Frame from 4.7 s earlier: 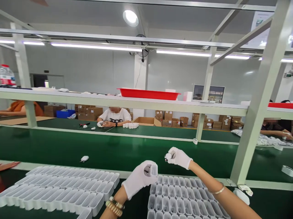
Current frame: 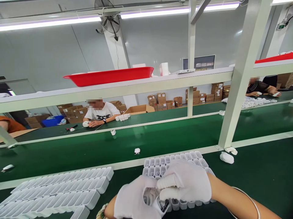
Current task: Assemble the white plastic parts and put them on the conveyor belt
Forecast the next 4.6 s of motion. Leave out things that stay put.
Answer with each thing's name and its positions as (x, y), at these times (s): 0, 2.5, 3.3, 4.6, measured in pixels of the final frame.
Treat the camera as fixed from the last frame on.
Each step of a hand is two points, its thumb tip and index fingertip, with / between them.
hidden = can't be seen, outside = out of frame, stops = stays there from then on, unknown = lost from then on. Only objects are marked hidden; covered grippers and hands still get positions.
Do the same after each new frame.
white plastic case shell: (160, 206) (172, 147) stops
white plastic case shell: hidden (127, 211) outside outside
small white plastic insert: (137, 151) (152, 149) (143, 215) outside
left hand: (149, 210)/(159, 186) (124, 204)/(123, 195) outside/(138, 203) outside/(141, 206)

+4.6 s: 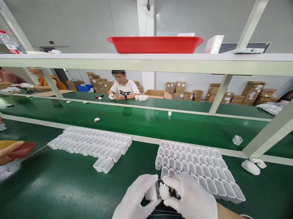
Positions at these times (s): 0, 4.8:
white plastic case shell: (153, 192) (195, 143)
left hand: (151, 196)/(157, 178) (160, 144)/(161, 147)
right hand: (171, 200)/(170, 198) (151, 141)/(151, 139)

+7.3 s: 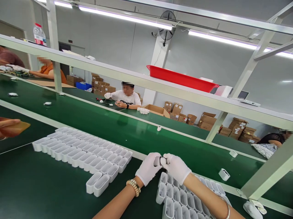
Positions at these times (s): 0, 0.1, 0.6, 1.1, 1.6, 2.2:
small white plastic insert: (163, 161) (163, 161) (160, 158) (160, 158) (159, 157) (157, 156)
left hand: (160, 165)/(160, 157) (160, 164)/(160, 157) (158, 163)/(158, 155) (157, 164)/(157, 153) (158, 163)/(160, 153) (158, 160)/(157, 151)
right hand: (165, 160)/(165, 165) (165, 161)/(163, 165) (162, 173)/(162, 152) (159, 160)/(163, 157) (158, 157)/(159, 160) (156, 170)/(159, 152)

